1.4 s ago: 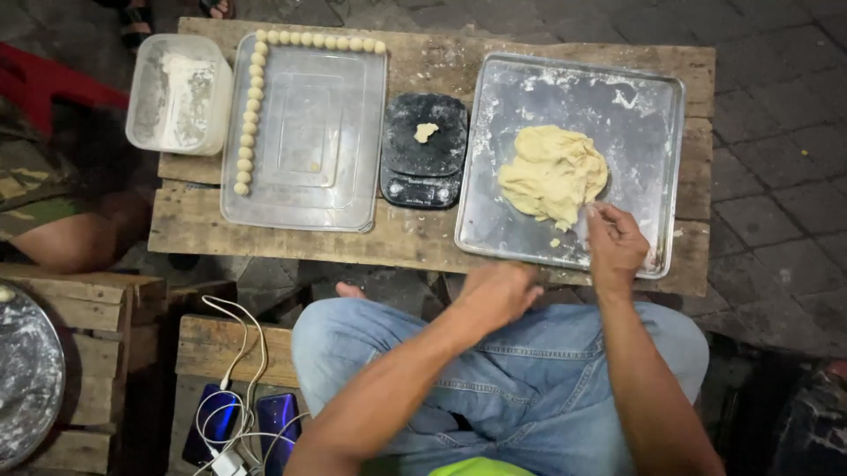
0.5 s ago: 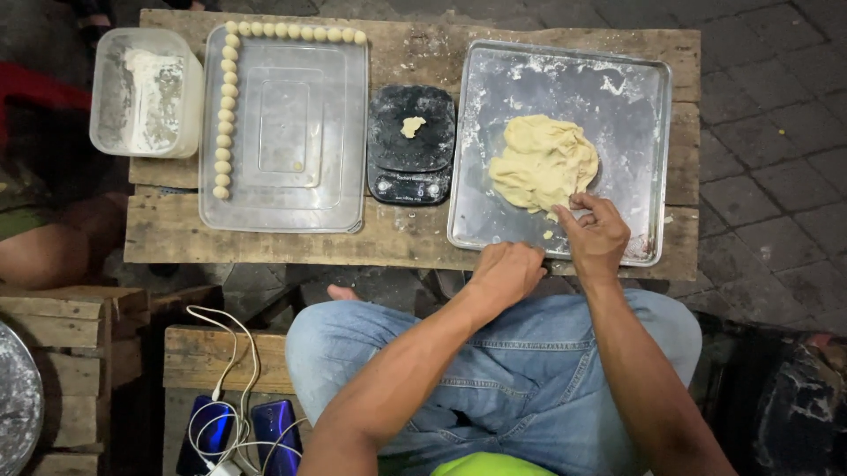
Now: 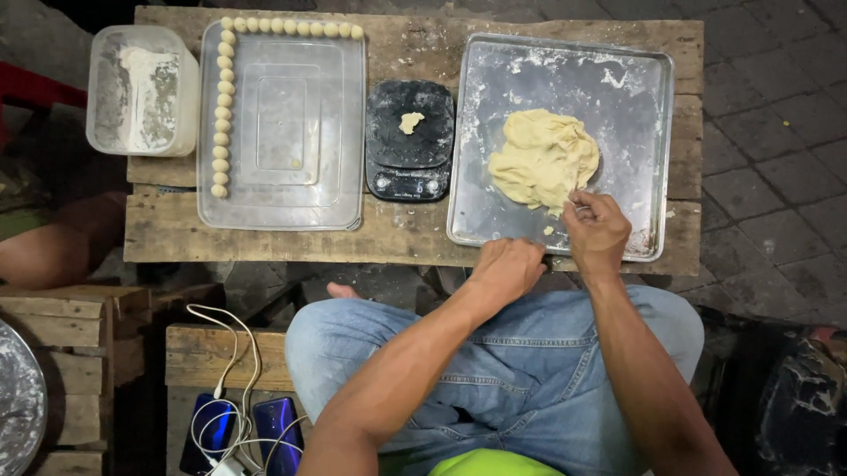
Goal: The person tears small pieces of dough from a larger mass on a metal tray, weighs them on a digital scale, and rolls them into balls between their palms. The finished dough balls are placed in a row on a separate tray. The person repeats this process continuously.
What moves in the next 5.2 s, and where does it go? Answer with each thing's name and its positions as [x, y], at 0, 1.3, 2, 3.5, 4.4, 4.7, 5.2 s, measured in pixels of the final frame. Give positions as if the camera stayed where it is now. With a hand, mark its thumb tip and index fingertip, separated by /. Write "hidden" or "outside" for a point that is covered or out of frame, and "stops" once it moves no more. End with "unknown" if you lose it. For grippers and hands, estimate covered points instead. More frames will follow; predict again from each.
blue smartphone: [277, 434] [277, 431] [298, 420] hidden hidden hidden hidden
tiny dough scrap: hidden hidden hidden hidden hidden [551, 209] [525, 193]
left hand: [540, 266]/[531, 262] [290, 418]/[268, 416] [322, 421]/[271, 426] [510, 224]/[500, 212] [496, 245]/[503, 240] [546, 232]/[527, 213] [529, 196]/[524, 188]
right hand: [565, 206]/[573, 196] [569, 203]/[572, 196] [568, 203]/[572, 194] [588, 182]/[595, 175] [581, 199]/[589, 186] [558, 214]/[559, 201] [570, 209]/[568, 174]

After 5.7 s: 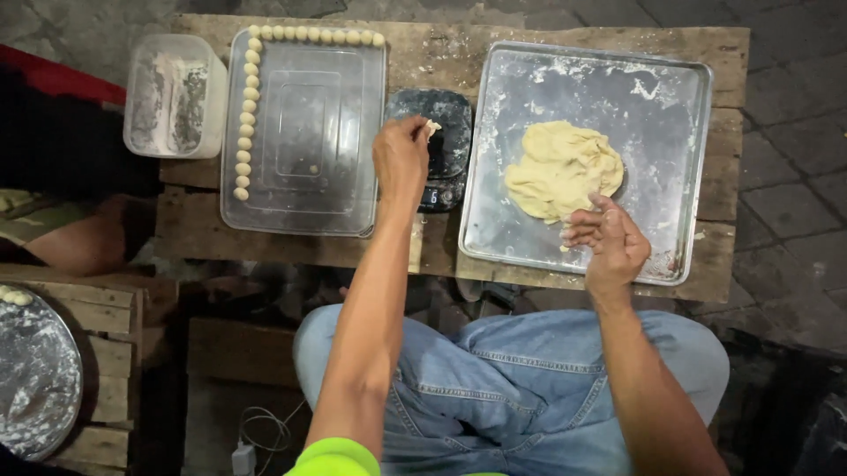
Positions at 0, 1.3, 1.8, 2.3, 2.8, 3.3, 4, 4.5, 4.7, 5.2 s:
small dough piece: [431, 128] [426, 125] [432, 122] [533, 155] [504, 137] [434, 125] [430, 108] [430, 108] [430, 108] [520, 131]
left hand: [423, 130]/[424, 124] [402, 113]/[392, 94] [430, 125]/[421, 118] [533, 154]/[537, 137] [502, 148]/[508, 132] [429, 130]/[429, 128] [380, 68]/[363, 46] [386, 71]/[370, 51] [418, 115]/[401, 94] [511, 158]/[521, 140]
right hand: [614, 213]/[598, 196] [640, 138]/[620, 125] [550, 169]/[550, 155] [545, 160]/[551, 145] [587, 141]/[594, 135] [565, 163]/[559, 159] [617, 131]/[614, 121] [618, 130]/[615, 121] [611, 129]/[610, 123] [539, 161]/[547, 131]

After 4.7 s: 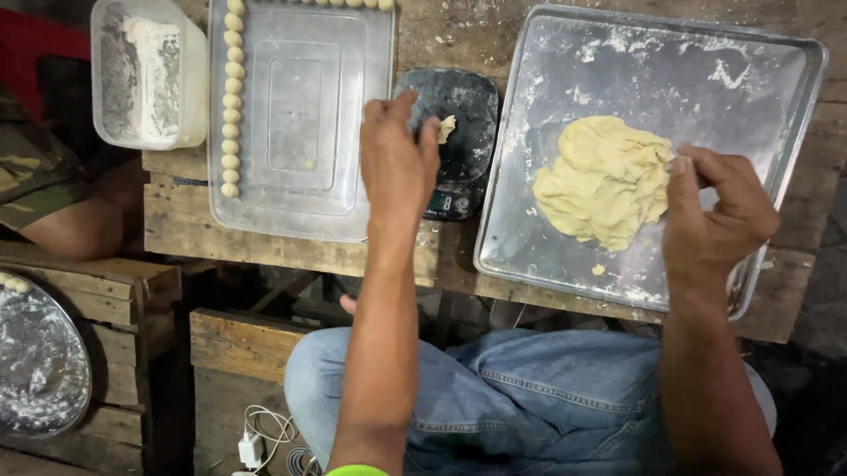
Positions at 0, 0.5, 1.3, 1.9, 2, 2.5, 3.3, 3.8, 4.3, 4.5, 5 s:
small dough piece: [446, 128] [563, 171] [622, 177] [631, 178] [625, 174] [629, 178] hidden hidden hidden hidden hidden
left hand: [432, 118]/[410, 89] [545, 179]/[560, 158] [611, 176]/[606, 155] [617, 181]/[613, 166] [609, 179]/[615, 169] [608, 178]/[601, 159] [607, 201]/[640, 206] [563, 262]/[641, 206] [596, 277]/[643, 270] [558, 382]/[590, 380] outside
right hand: [684, 152]/[684, 144] [582, 191]/[596, 152] [608, 190]/[622, 172] [622, 180]/[633, 185] [611, 183]/[615, 187] [618, 186]/[630, 175] [668, 224]/[672, 135] [611, 330]/[720, 232] [553, 379]/[596, 321] [507, 472]/[537, 406] outside

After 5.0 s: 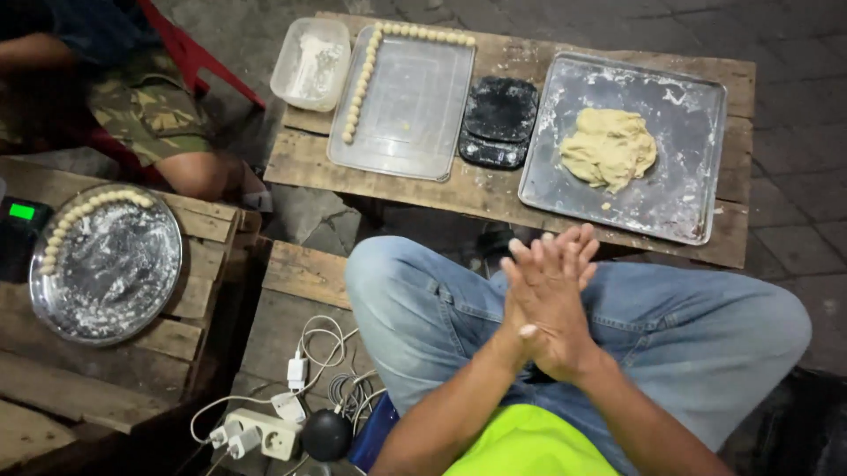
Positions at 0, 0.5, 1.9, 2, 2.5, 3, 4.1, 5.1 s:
small dough piece: hidden hidden hidden hidden hidden hidden [643, 168] [497, 108]
left hand: [538, 280]/[538, 253] [518, 203]/[519, 191] [346, 155]/[339, 144] [347, 155]/[339, 144] [356, 150]/[340, 142] [553, 204]/[552, 172] [556, 210]/[563, 199] [562, 214]/[562, 208]
right hand: [574, 266]/[582, 230] [673, 185]/[679, 128] [667, 146]/[657, 148] [667, 147]/[657, 148] [674, 157]/[663, 158] [620, 180]/[647, 160] [644, 168]/[656, 160] [505, 121]/[500, 112]

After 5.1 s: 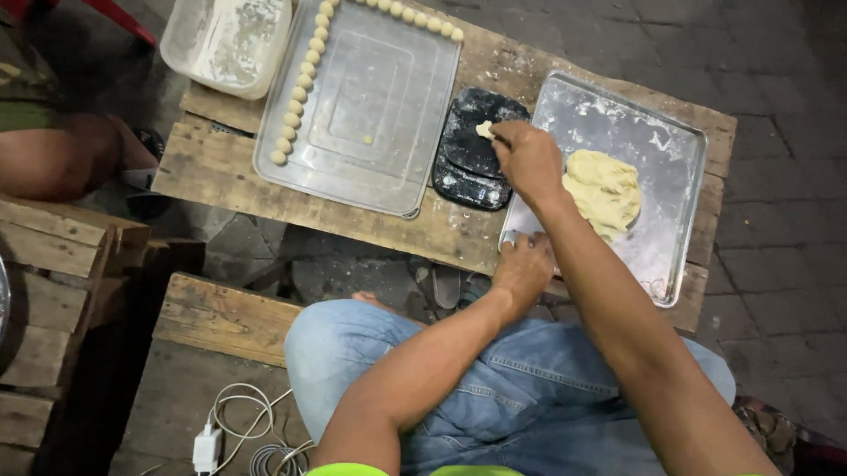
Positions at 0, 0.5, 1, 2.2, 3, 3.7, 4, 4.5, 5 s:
small dough piece: [486, 130] [489, 129] [489, 129] [552, 216] [549, 203] hidden hidden hidden hidden
left hand: [543, 264]/[543, 254] [540, 257]/[539, 259] [538, 257]/[537, 257] [550, 205]/[550, 201] [548, 199]/[551, 199] [573, 190]/[600, 208] [575, 249]/[571, 208] [524, 222]/[549, 211] [518, 191]/[567, 175]
right hand: [493, 148]/[489, 135] [617, 219]/[623, 215] [610, 228]/[621, 221] [548, 224]/[557, 210] [548, 211]/[555, 199] [590, 217]/[584, 174] [576, 258]/[586, 192] [569, 253]/[581, 205] [539, 290]/[540, 227]

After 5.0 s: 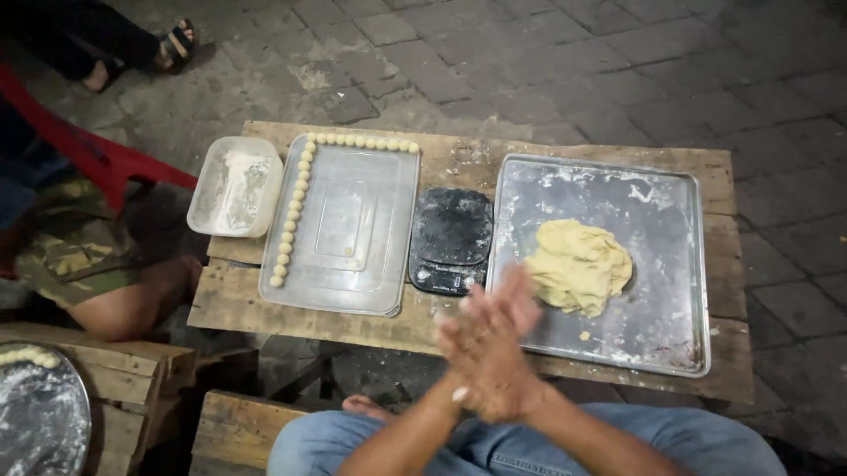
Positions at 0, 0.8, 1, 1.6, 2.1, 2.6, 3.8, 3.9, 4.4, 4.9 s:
small dough piece: hidden hidden hidden [484, 288] [364, 287] [276, 286] [277, 295] [276, 295] [276, 294] [270, 304]
left hand: [461, 281]/[504, 259] [522, 324]/[536, 296] [483, 300]/[519, 275] [496, 285]/[495, 271] [252, 291]/[252, 288] [284, 293]/[272, 285] [284, 298]/[268, 286] [284, 297]/[268, 289] [284, 297]/[274, 290] [360, 293]/[345, 273]
right hand: [466, 387]/[453, 325] [482, 352]/[476, 285] [487, 347]/[482, 279] [652, 319]/[654, 269] [641, 283]/[630, 271] [632, 283]/[620, 277] [625, 279]/[621, 275] [625, 278]/[622, 275] [624, 279]/[622, 274] [635, 292]/[640, 282]

